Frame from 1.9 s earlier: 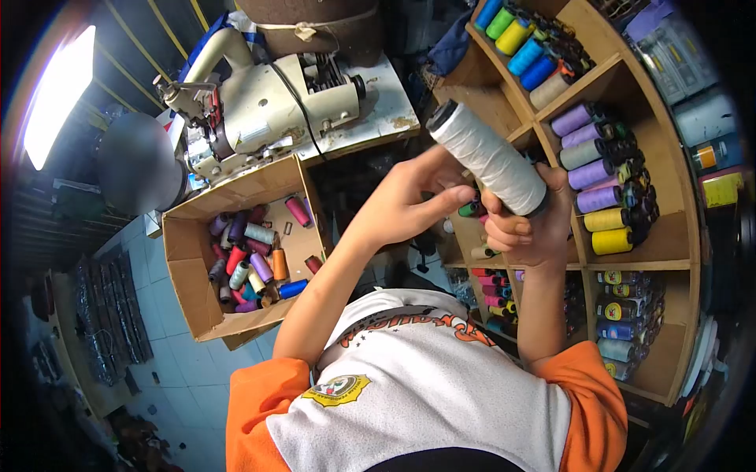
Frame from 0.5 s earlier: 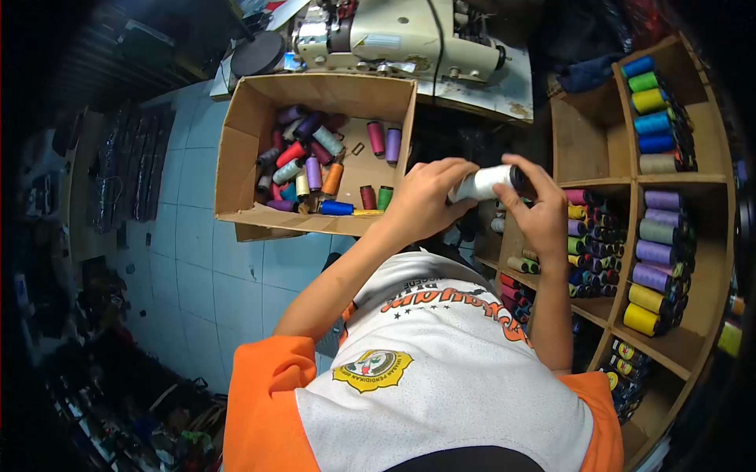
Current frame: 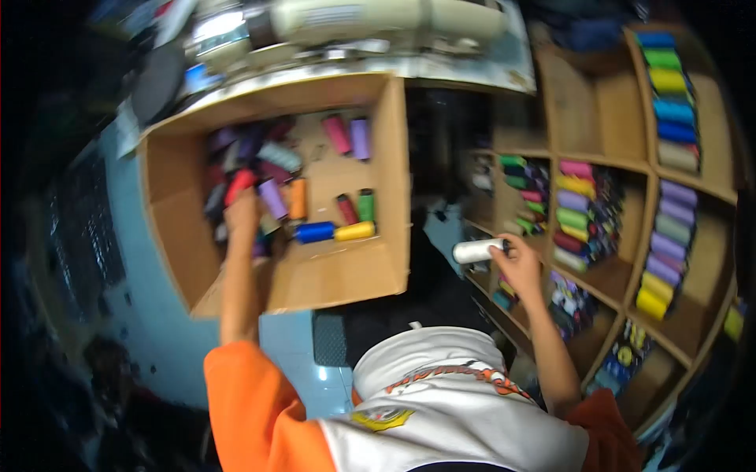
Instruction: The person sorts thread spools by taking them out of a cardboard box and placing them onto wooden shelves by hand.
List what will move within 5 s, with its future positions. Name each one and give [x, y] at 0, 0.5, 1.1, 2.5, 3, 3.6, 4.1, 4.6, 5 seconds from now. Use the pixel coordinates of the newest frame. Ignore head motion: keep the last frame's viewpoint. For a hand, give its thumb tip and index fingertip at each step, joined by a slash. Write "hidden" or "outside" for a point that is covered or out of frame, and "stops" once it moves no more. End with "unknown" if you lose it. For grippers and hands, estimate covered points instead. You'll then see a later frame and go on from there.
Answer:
white thread spool: [480, 250] [521, 222] [533, 204] [524, 201] hidden hidden hidden hidden hidden
pale grey-green thread spool: [338, 247] [463, 272] [478, 224] [525, 198] [520, 195] [526, 197] stops
lavender thread spool: [273, 198] [273, 198] [273, 198] [273, 198] [273, 198] [268, 188] [280, 203] [247, 228] [213, 255]
orange thread spool: [298, 198] [298, 198] [298, 198] [298, 198] [298, 198] [298, 198] [288, 221] [278, 249] [230, 268]
clear plastic wrapper: hidden hidden hidden hidden hidden hidden hidden [254, 205] [207, 233]
left hand: [251, 201]/[248, 195] [485, 281]/[449, 239] [489, 224]/[476, 202] [461, 242]/[459, 209] [500, 289]/[499, 288] [308, 189]/[265, 176] [302, 190]/[266, 171] [280, 232]/[239, 206] [227, 258]/[190, 226]
right hand: [492, 250]/[499, 238] [525, 229]/[532, 221] [534, 207]/[542, 206] [529, 193]/[537, 194] [515, 192]/[525, 183] [441, 177]/[445, 165] [256, 156]/[258, 141] [275, 189]/[280, 142] [273, 182]/[292, 141]

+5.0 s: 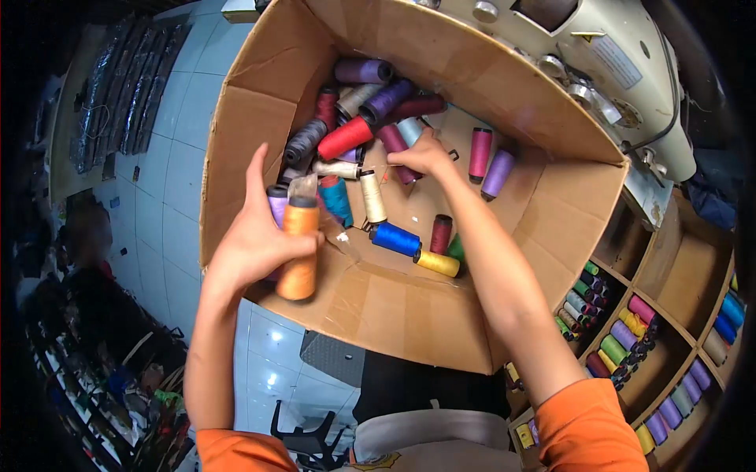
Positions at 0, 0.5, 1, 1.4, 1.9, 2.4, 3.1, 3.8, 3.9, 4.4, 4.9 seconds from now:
lavender thread spool: [279, 215] [233, 419] [288, 401] [331, 383] [302, 357] outside [562, 452] [563, 429] [560, 440] [566, 450] [591, 408]
orange thread spool: [299, 248] [278, 380] [402, 435] [392, 340] [388, 348] [498, 459] [617, 389] [608, 403] [606, 405] [600, 414] [600, 383]
light blue thread spool: [412, 132] [548, 179] hidden [473, 429] [489, 432] outside [626, 418] [604, 425] [575, 440] [591, 436] [599, 404]
maroon thread spool: [397, 153] [537, 163] hidden [501, 411] [549, 406] outside [593, 452] [601, 446] [602, 452] [622, 444] [582, 348]
clear plastic wrapper: [304, 189] [300, 263] [391, 341] [342, 208] [347, 169] hidden hidden [574, 349] [574, 349] [574, 349] hidden
left hand: [314, 243]/[270, 157] [297, 408]/[270, 163] [422, 441]/[397, 427] [425, 381]/[228, 146] [375, 382]/[236, 109] outside/[510, 399] [620, 440]/[627, 368] [601, 432]/[607, 375] [597, 448]/[615, 377] [602, 455]/[625, 376] [606, 407]/[621, 347]
right hand: [391, 161]/[430, 128] [556, 184]/[518, 135] unknown

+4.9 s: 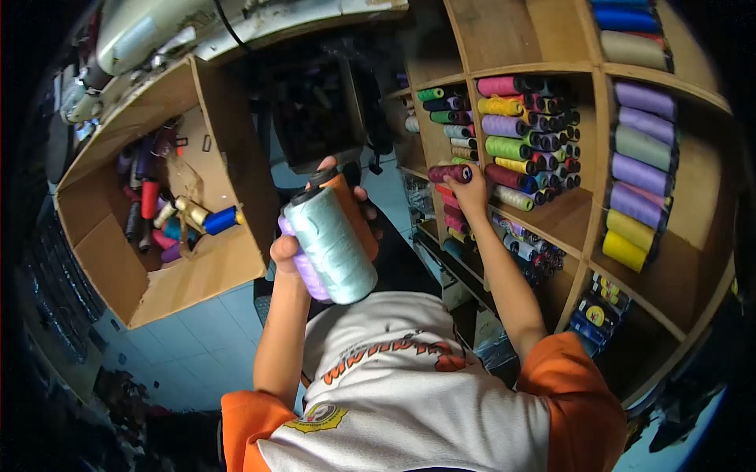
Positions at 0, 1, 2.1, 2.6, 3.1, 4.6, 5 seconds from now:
lavender thread spool: [302, 260] [346, 233] [365, 208] [360, 215] [370, 214] [376, 200] [443, 147]
orange thread spool: [352, 215] [374, 221] [374, 201] [369, 208] [384, 201] hidden hidden
light blue thread spool: [332, 245] [374, 219] [450, 151] [451, 143] hidden hidden hidden
maroon thread spool: [449, 173] [444, 128] stops
left hand: [289, 252]/[334, 159] [349, 217]/[368, 173] [377, 185]/[375, 168] [372, 193]/[369, 176] [386, 201]/[383, 173] [388, 207]/[369, 157] [373, 212]/[354, 167]
right hand: [446, 176]/[460, 163] [443, 129]/[457, 123] [449, 159]/[464, 153] [453, 148]/[466, 139] [384, 187]/[380, 175] [381, 194]/[377, 179] [442, 154]/[454, 145]

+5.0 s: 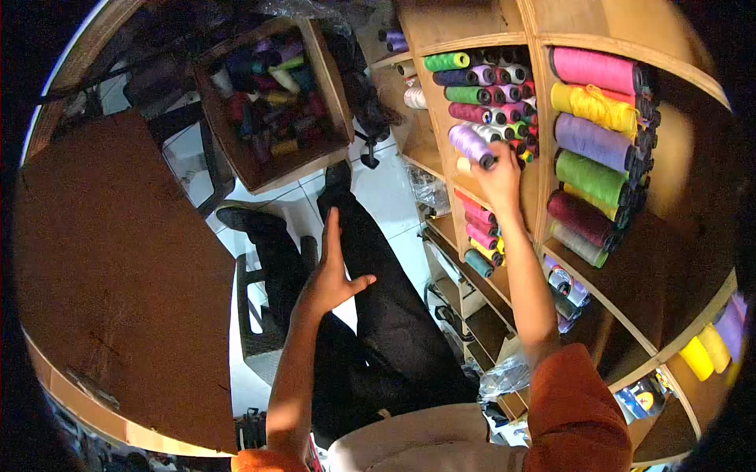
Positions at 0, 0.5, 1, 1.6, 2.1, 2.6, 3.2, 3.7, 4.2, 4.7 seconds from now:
lavender thread spool: [471, 145] [462, 130] stops
cream thread spool: hidden hidden hidden [131, 285] hidden hidden [111, 211] [160, 267] [352, 387] [333, 357]
dark red thread spool: hidden hidden [184, 263] [184, 263] [184, 263] [190, 264] [143, 205] outside [407, 388] [378, 359]
pink thread spool: hidden hidden [111, 183] [111, 183] [111, 183] [111, 183] [127, 173] hidden [484, 148] [454, 93]
left hand: [374, 278]/[332, 210] [363, 277]/[331, 217] [88, 436]/[79, 423] [164, 308]/[163, 285] [129, 291]/[117, 267] [172, 257]/[168, 235] [117, 175]/[115, 149] unknown
right hand: [473, 161]/[491, 146] [467, 137]/[481, 120] [407, 161]/[417, 144] [291, 204]/[292, 184] [306, 231]/[310, 208] [338, 233]/[344, 210] [343, 233]/[350, 209] outside/[142, 371] [492, 163]/[504, 146] [463, 104]/[472, 88]

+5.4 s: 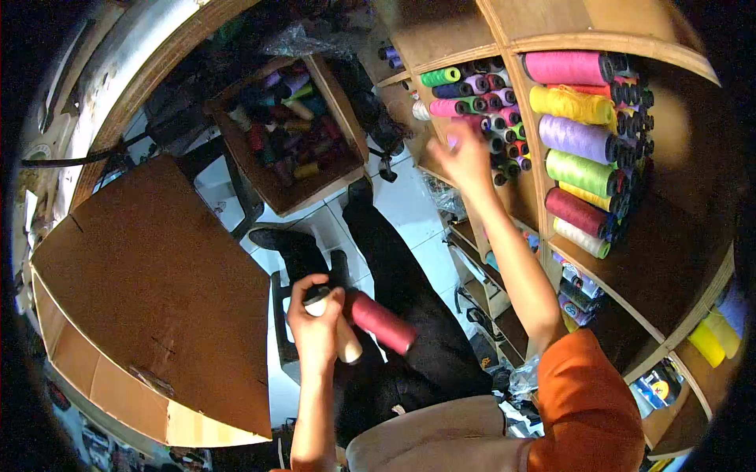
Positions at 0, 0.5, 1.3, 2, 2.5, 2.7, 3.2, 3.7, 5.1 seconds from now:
cream thread spool: [337, 329] [359, 298] [376, 288] [428, 267] hidden hidden outside [615, 19] [611, 20]
dark red thread spool: [380, 322] [462, 194] [466, 160] stops
left hand: [340, 293]/[325, 281] [364, 267]/[346, 260] [353, 262]/[350, 250] [389, 283]/[387, 267] unknown
right hand: [435, 146]/[447, 131] [465, 204]/[482, 190] [414, 255]/[411, 243] [460, 257]/[456, 230] unknown

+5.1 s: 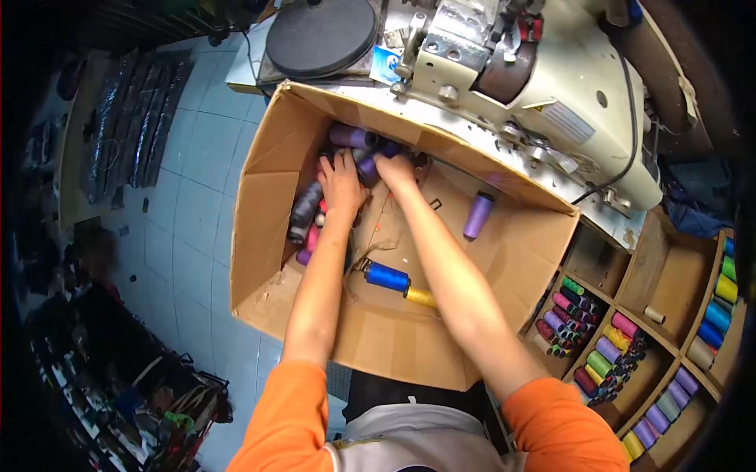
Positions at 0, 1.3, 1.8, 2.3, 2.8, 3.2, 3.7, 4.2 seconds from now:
dark purple thread spool: [377, 160] [405, 202] [613, 372] [676, 345] [659, 283] [659, 306] [658, 304] [694, 283]
bright red thread spool: hidden [338, 254] [484, 395] [618, 348] [609, 339] [576, 339] [578, 332] [597, 329]
grey-beige thread spool: hidden [342, 187] [540, 333] [658, 321] [623, 300] [579, 303] [583, 298] [630, 293]
crimson thread spool: hidden [398, 181] [535, 287] [597, 295] [629, 299] [587, 296] [590, 290] [619, 276]
left hand: [364, 192]/[346, 148] [360, 227]/[345, 194] [526, 406]/[530, 315] [652, 357]/[650, 321] [629, 334]/[614, 299] [587, 336]/[574, 304] [592, 331]/[579, 299] [624, 330]/[615, 287]
right hand: [369, 159]/[395, 149] [389, 179]/[401, 183] [531, 326]/[549, 293] [650, 332]/[653, 317] [664, 281]/[666, 289] [666, 310]/[670, 309] [672, 303]/[671, 309] [642, 307]/[640, 271]

